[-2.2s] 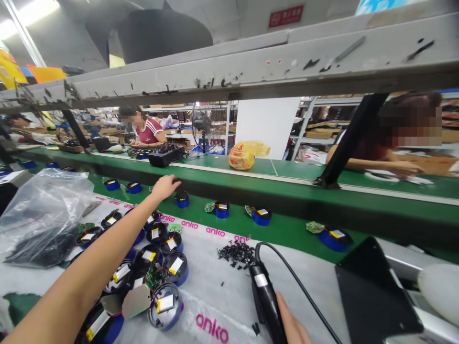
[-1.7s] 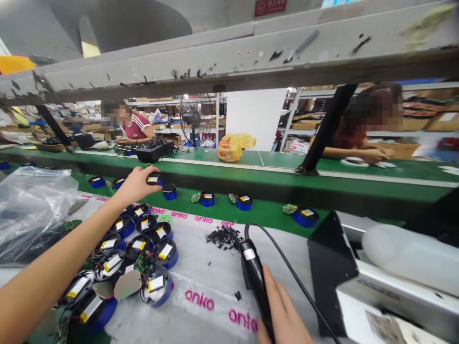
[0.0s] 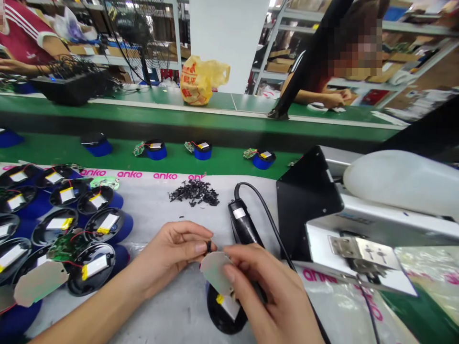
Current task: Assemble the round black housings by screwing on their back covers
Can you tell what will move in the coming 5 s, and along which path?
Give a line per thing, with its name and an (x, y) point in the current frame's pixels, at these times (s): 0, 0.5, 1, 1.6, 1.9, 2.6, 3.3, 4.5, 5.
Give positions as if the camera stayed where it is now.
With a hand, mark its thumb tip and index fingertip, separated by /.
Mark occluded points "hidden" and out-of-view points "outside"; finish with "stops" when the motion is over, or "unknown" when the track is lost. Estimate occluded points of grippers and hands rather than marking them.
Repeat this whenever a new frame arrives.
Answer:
round black and blue housing with battery: (227, 308) (227, 308) (227, 308) (225, 299) (229, 302) (233, 297) (221, 296) (286, 320) (260, 310)
round green circuit board: (218, 271) (221, 272) (233, 275) (248, 327) (252, 340) (256, 334) (234, 300) (274, 310) (254, 303)
small black plastic piece: (209, 246) (212, 253) (221, 256) hidden hidden hidden hidden hidden hidden
left hand: (212, 247)/(211, 239) (213, 253)/(218, 249) (213, 252)/(221, 236) (231, 337)/(250, 286) (233, 292)/(242, 269) (247, 296)/(247, 271) (232, 310)/(246, 267) unknown
right hand: (232, 268)/(222, 251) (233, 267)/(217, 260) (236, 282)/(225, 243) (247, 340)/(249, 304) outside/(251, 308) outside/(257, 305) (241, 315)/(229, 290) (322, 325)/(304, 293) (383, 204)/(391, 195)

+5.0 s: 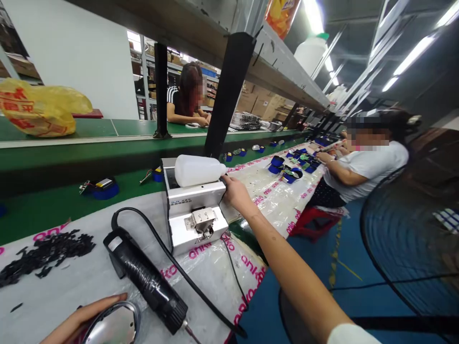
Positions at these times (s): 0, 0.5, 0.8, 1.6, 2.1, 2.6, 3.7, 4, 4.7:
round black and blue housing with battery: (107, 337) (114, 342) outside outside outside outside (155, 315) (153, 315) (151, 320)
round green circuit board: (111, 333) (117, 338) (107, 343) hidden hidden hidden hidden hidden hidden
round black back cover: (223, 181) (189, 303) (146, 328) outside outside outside (164, 311) (163, 312) (161, 316)
right hand: (218, 183)/(221, 176) (199, 325)/(168, 301) outside/(124, 303) outside outside/(80, 338) (156, 298)/(161, 269) unknown

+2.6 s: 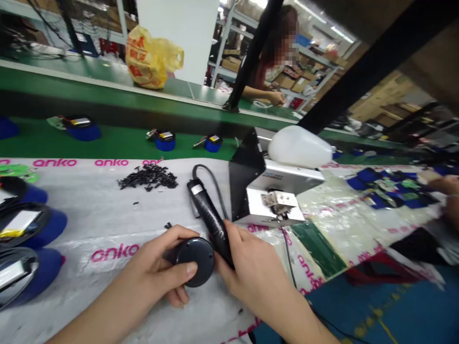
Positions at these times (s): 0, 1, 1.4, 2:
round black and blue housing with battery: (191, 262) (230, 260) stops
round black back cover: (195, 262) (235, 261) stops
left hand: (205, 262)/(201, 245) (242, 261)/(239, 241) (242, 261)/(241, 243) (242, 262)/(242, 248)

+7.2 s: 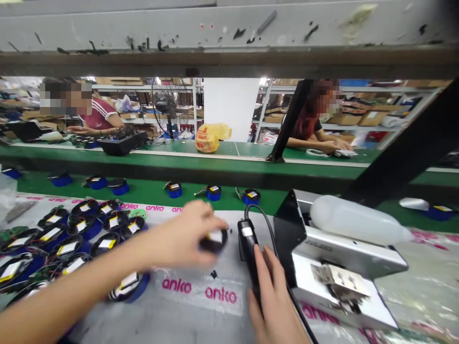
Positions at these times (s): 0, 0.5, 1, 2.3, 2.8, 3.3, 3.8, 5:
round black and blue housing with battery: (213, 239) (243, 300) (243, 304) (239, 304) stops
round green circuit board: hidden hidden hidden (223, 275) (223, 275) (223, 274) (240, 288) (250, 297)
white plastic glue bottle: (355, 222) (346, 216) (401, 329) hidden (340, 213) stops
small black plastic piece: hidden hidden hidden hidden hidden hidden (228, 271) (232, 280)
left hand: (211, 254)/(223, 226) (253, 337)/(256, 282) (250, 341)/(251, 284) (200, 265)/(217, 256) (209, 247)/(215, 239) (218, 238)/(219, 238) (231, 267)/(230, 262) (233, 282)/(235, 278)
right hand: (257, 285)/(252, 246) (342, 229)/(341, 186) outside/(343, 255) unknown

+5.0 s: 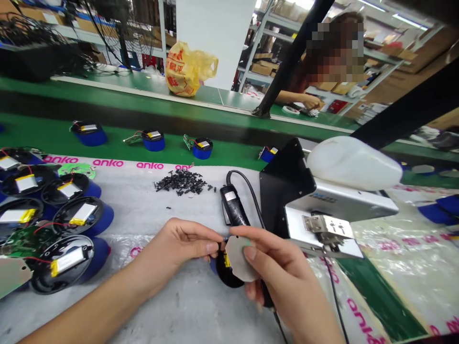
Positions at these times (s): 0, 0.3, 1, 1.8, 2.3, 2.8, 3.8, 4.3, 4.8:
round green circuit board: (242, 258) (236, 254) (235, 252) (240, 258) (248, 266) (256, 288) (228, 268) (227, 266) (231, 269)
left hand: (223, 246)/(225, 241) (221, 240)/(222, 237) (219, 247)/(222, 244) (233, 280)/(230, 227) (236, 293)/(240, 245) (235, 250)/(236, 238) (219, 266)/(234, 241) (198, 246)/(203, 252) (217, 255)/(214, 243)
right hand: (239, 241)/(228, 229) (234, 246)/(246, 247) (236, 245)/(251, 249) (239, 262)/(217, 238) (235, 272)/(239, 249) (235, 291)/(236, 264) (227, 284)/(226, 265) stops

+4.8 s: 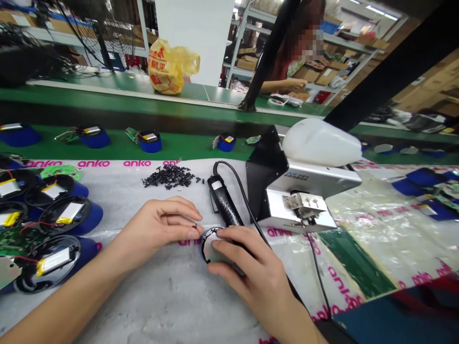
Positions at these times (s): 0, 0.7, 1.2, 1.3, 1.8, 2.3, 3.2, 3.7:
round black and blue housing with battery: (214, 247) (220, 247) (224, 243) (223, 245) (217, 246) (214, 247) (216, 248) (212, 245)
round green circuit board: (217, 248) (218, 253) (228, 249) (226, 250) (232, 247) (221, 251) (217, 248) (214, 241)
left hand: (202, 237)/(200, 226) (206, 247)/(204, 240) unknown
right hand: (214, 263)/(213, 247) (217, 270)/(216, 256) (220, 258)/(216, 238) (220, 256)/(217, 233) (229, 259)/(230, 232) (220, 256)/(217, 232) (222, 258)/(212, 243) (221, 256)/(215, 241)

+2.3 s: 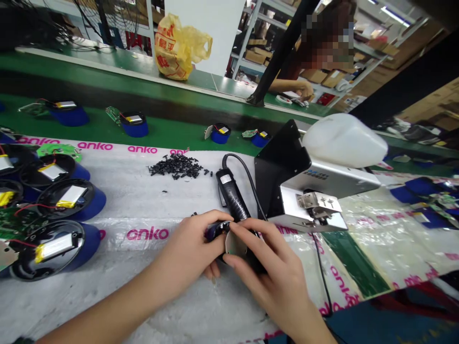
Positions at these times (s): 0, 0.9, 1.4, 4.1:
round green circuit board: (235, 246) (229, 242) (226, 235) hidden
right hand: (233, 251)/(232, 227) (235, 253)/(226, 238) (235, 250)/(229, 235) outside

